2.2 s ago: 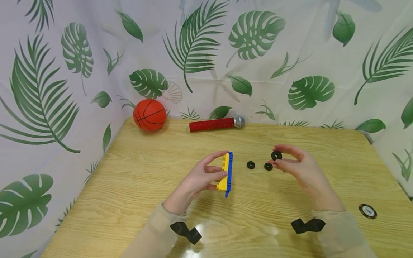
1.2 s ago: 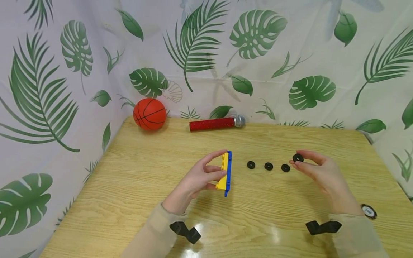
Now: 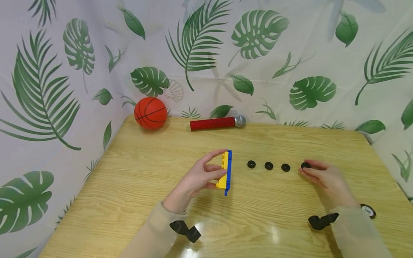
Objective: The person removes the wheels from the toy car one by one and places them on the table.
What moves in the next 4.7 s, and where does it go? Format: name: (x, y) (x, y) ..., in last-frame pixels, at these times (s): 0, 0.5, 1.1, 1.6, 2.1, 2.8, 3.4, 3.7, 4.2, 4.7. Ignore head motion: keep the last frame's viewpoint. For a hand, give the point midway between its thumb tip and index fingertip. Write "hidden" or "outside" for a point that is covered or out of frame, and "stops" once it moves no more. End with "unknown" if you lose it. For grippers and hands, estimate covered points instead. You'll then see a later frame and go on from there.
right hand: (303, 162) (300, 162) (296, 162) (298, 162) (303, 160) (293, 147) (283, 144) (275, 147) (266, 149) (259, 150)

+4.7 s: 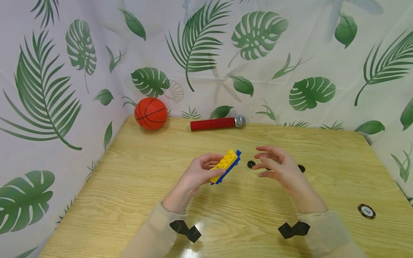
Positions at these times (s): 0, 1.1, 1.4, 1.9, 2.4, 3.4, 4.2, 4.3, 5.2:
yellow and blue toy car body: (225, 167) (229, 165) (231, 163) (231, 161) (230, 166) (230, 173) (231, 180) stops
left hand: (229, 160) (232, 160) (230, 158) (226, 158) (223, 160) (224, 166) (225, 172) (224, 173) (225, 175)
right hand: (259, 150) (247, 156) (249, 155) (250, 156) (248, 162) (247, 169) (247, 177) stops

